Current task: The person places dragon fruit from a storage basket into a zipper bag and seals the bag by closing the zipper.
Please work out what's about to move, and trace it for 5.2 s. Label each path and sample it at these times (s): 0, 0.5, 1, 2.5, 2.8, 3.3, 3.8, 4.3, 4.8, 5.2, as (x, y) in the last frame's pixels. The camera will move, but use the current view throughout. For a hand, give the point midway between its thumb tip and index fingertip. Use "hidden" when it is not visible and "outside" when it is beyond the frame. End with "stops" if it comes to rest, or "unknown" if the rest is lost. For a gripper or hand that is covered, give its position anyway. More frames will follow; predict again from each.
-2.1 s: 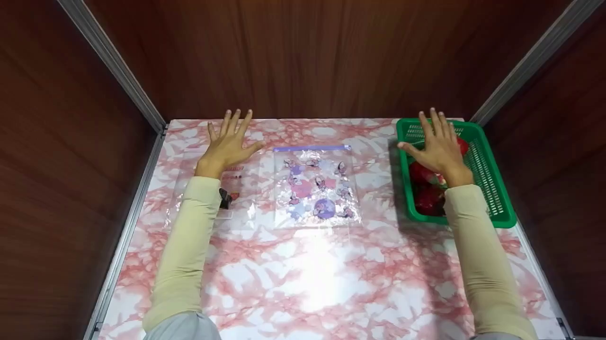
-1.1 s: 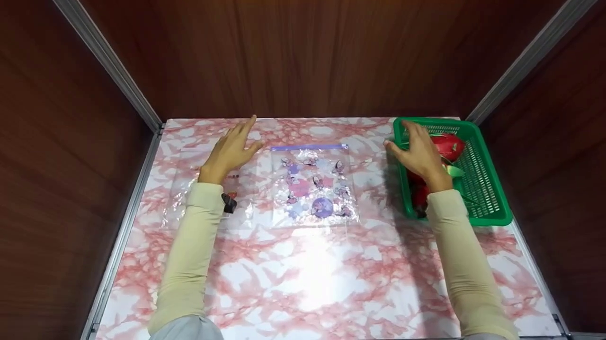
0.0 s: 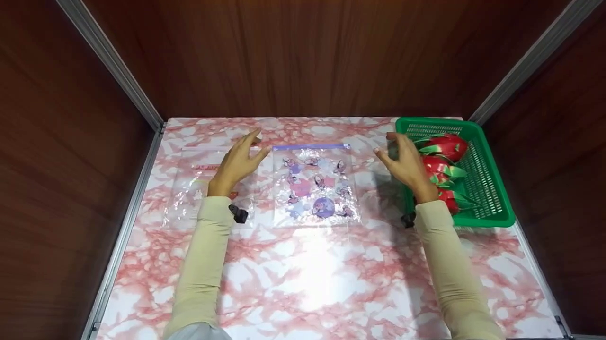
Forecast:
left hand: (270, 136) (273, 140) (277, 146) (278, 172) (280, 175) (281, 177) (281, 179) (280, 181) (280, 178) (279, 173)
right hand: (386, 140) (379, 142) (372, 148) (361, 174) (360, 177) (360, 178) (362, 178) (361, 181) (357, 178) (359, 175)

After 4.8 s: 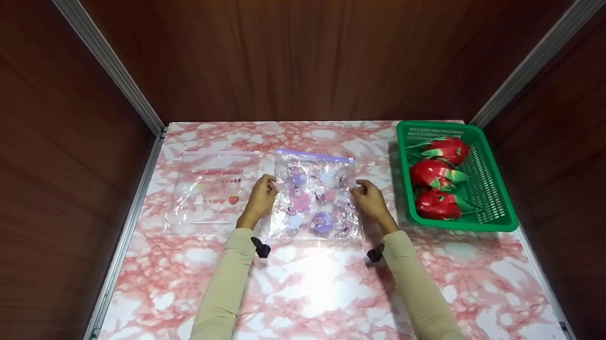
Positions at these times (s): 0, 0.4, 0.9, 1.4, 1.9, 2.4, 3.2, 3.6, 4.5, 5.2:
left hand: (281, 183) (280, 178) (281, 172) (281, 165) (283, 161) (288, 162) (324, 155) (333, 154) (332, 159) (337, 164)
right hand: (358, 182) (360, 179) (363, 175) (362, 171) (360, 167) (361, 167) (353, 169) (351, 172) (339, 179) (342, 167)

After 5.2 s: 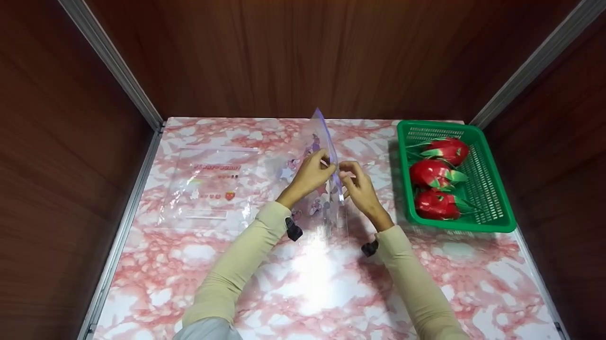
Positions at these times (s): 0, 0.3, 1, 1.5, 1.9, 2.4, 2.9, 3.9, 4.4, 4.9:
left hand: (338, 162) (337, 165) (332, 167) (323, 164) (312, 158) (303, 156) (306, 155) (314, 156) stops
right hand: (343, 165) (341, 168) (344, 168) (353, 165) (356, 165) (364, 165) (363, 165) (360, 160) (373, 151) (384, 147)

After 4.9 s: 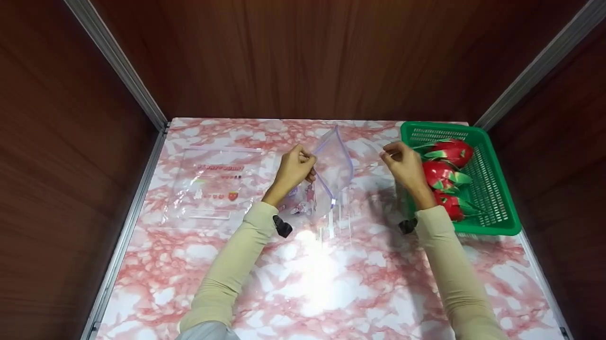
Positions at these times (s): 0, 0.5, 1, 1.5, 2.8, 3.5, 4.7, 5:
right hand: (387, 148) (397, 146) (407, 146) (418, 147) (434, 157) (444, 168) stops

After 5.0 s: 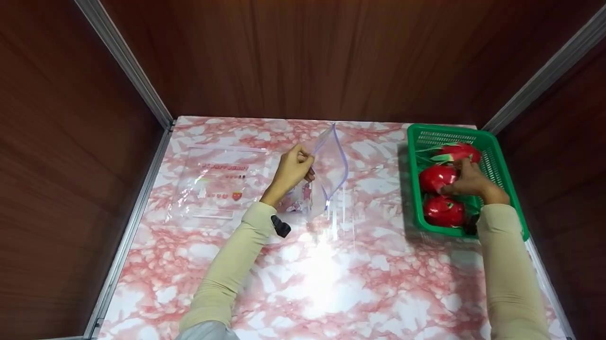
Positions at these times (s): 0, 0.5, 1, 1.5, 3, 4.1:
red dragon fruit: (441, 179) (441, 178) (441, 176) (442, 175) (441, 158) (429, 153)
right hand: (452, 174) (452, 173) (449, 172) (448, 169) (451, 154) (432, 149)

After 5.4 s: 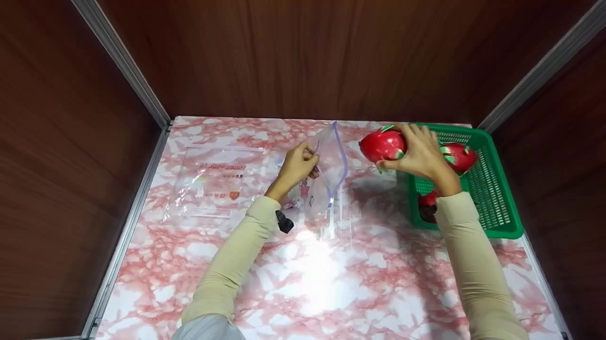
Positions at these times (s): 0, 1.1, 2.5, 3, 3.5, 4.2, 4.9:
clear patterned bag with purple zipper: (315, 174) (316, 174) (307, 172) (304, 173) (301, 175) stops
red dragon fruit: (386, 146) (361, 148) (347, 160) (344, 163) (341, 167) (333, 174) (331, 176)
left hand: (322, 152) (326, 152) (330, 153) (334, 155) (335, 157) stops
right hand: (389, 143) (365, 144) (343, 159) (339, 161) (337, 164) (338, 168) (346, 177)

